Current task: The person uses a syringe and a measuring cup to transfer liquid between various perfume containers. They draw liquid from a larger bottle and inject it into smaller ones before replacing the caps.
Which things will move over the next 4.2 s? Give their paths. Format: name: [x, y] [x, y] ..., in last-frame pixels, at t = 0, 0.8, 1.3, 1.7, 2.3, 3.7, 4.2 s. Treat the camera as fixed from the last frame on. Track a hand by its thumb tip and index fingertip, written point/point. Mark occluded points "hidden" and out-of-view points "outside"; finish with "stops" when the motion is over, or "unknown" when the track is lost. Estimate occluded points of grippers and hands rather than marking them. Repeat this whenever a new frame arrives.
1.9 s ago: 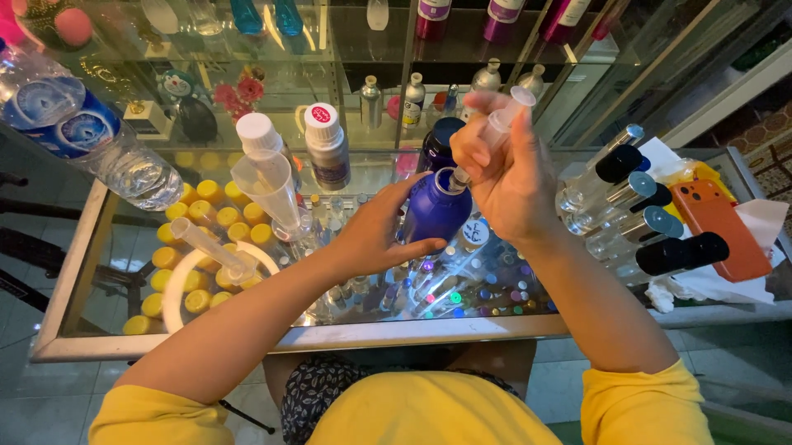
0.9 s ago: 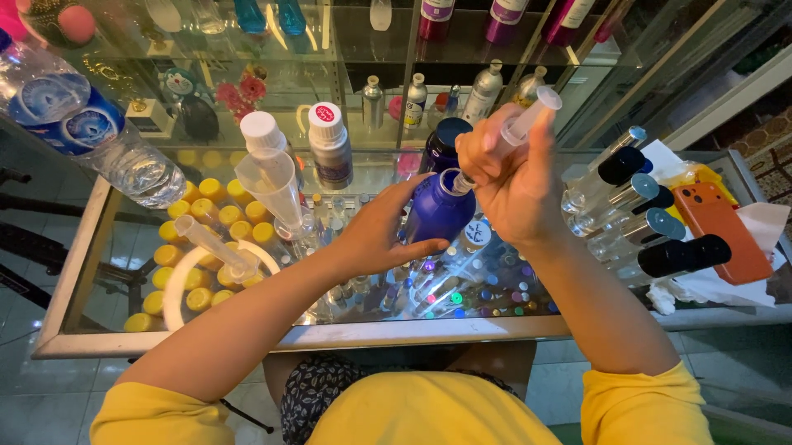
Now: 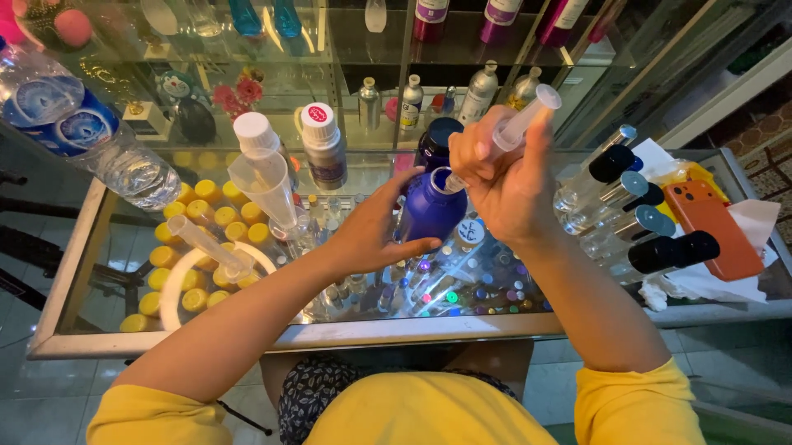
clear plastic syringe with needle: [495, 143] [503, 142] [573, 123] [641, 90] [574, 111] [558, 121] [559, 123]
narrow plastic measuring cylinder: [208, 244] [208, 244] [215, 242] [388, 207] [383, 203] stops
left hand: [436, 248]/[421, 169] [300, 289]/[204, 322] [237, 227]/[218, 212] [401, 206]/[395, 188] [394, 207]/[381, 213] stops
right hand: [553, 120]/[488, 159] [565, 123]/[494, 159] [686, 112]/[565, 122] [782, 82]/[649, 89] [693, 88]/[593, 119] [652, 91]/[580, 129] [655, 92]/[579, 132]

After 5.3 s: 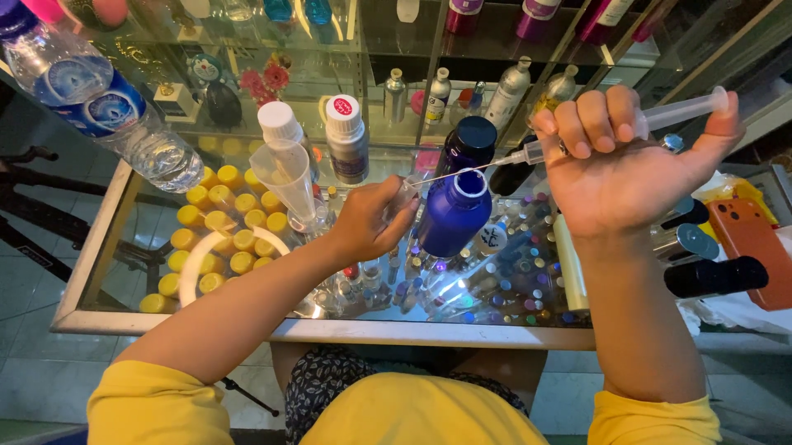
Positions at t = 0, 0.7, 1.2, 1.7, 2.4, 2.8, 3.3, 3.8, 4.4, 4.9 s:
right hand: [724, 106]/[627, 147] [725, 107]/[629, 147] [724, 106]/[627, 147] [717, 106]/[626, 147] [717, 108]/[626, 148] [713, 107]/[626, 148] [712, 105]/[626, 148] [709, 104]/[626, 146] stops

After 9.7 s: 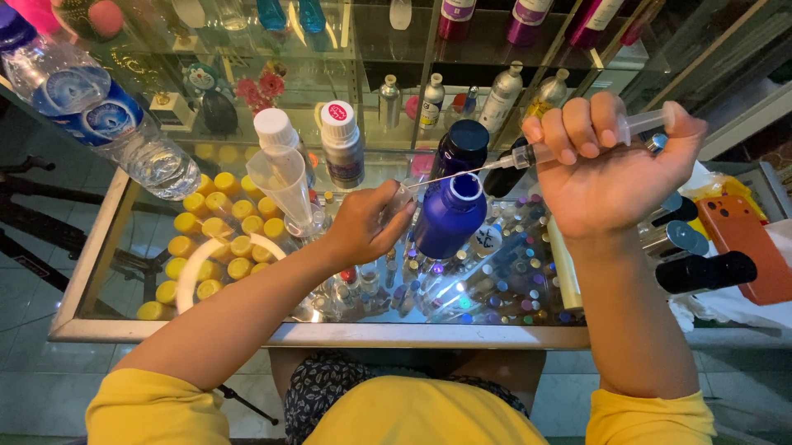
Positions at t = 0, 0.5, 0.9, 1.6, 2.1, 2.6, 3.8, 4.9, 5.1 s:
clear plastic syringe with needle: [585, 137] [584, 138] [584, 137] [584, 138] [586, 138] [594, 137] [621, 130] [419, 296] [482, 304]
narrow plastic measuring cylinder: [395, 204] [395, 204] [395, 203] [394, 203] [396, 203] [396, 203] [388, 204] [376, 276] [467, 271]
left hand: [410, 210]/[394, 215] [411, 210]/[394, 216] [411, 211]/[393, 216] [410, 211]/[394, 216] [411, 211]/[393, 216] [411, 210]/[393, 216] [408, 207]/[391, 214] [398, 293]/[390, 260] [317, 292]/[316, 217]
right hand: [674, 110]/[614, 149] [670, 112]/[613, 149] [667, 113]/[615, 148] [665, 113]/[612, 150] [668, 113]/[616, 149] [671, 113]/[623, 147] [712, 102]/[663, 131] [401, 275]/[406, 262] [454, 279]/[455, 254]

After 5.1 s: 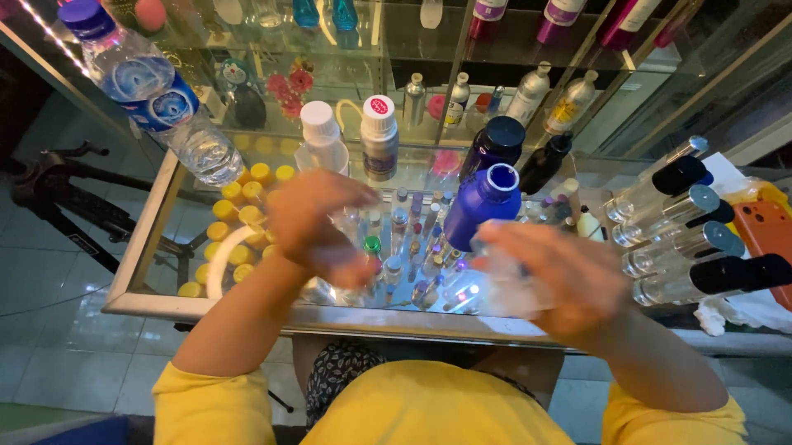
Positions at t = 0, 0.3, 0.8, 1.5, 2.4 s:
clear plastic syringe with needle: [520, 294] [591, 209] [543, 181] [542, 169] [535, 178]
narrow plastic measuring cylinder: [505, 262] [554, 169] [500, 152] [500, 147] [496, 155]
clear conical measuring cup: [324, 168] [324, 168] [339, 184] [417, 208] [427, 208]
left hand: [366, 275]/[364, 207] [315, 136]/[246, 84] [359, 196]/[322, 155] [430, 227]/[419, 177] [338, 376]/[313, 357]
right hand: [492, 270]/[494, 245] [536, 186]/[563, 156] [509, 160]/[524, 133] [521, 145]/[520, 131] [517, 148]/[520, 139]

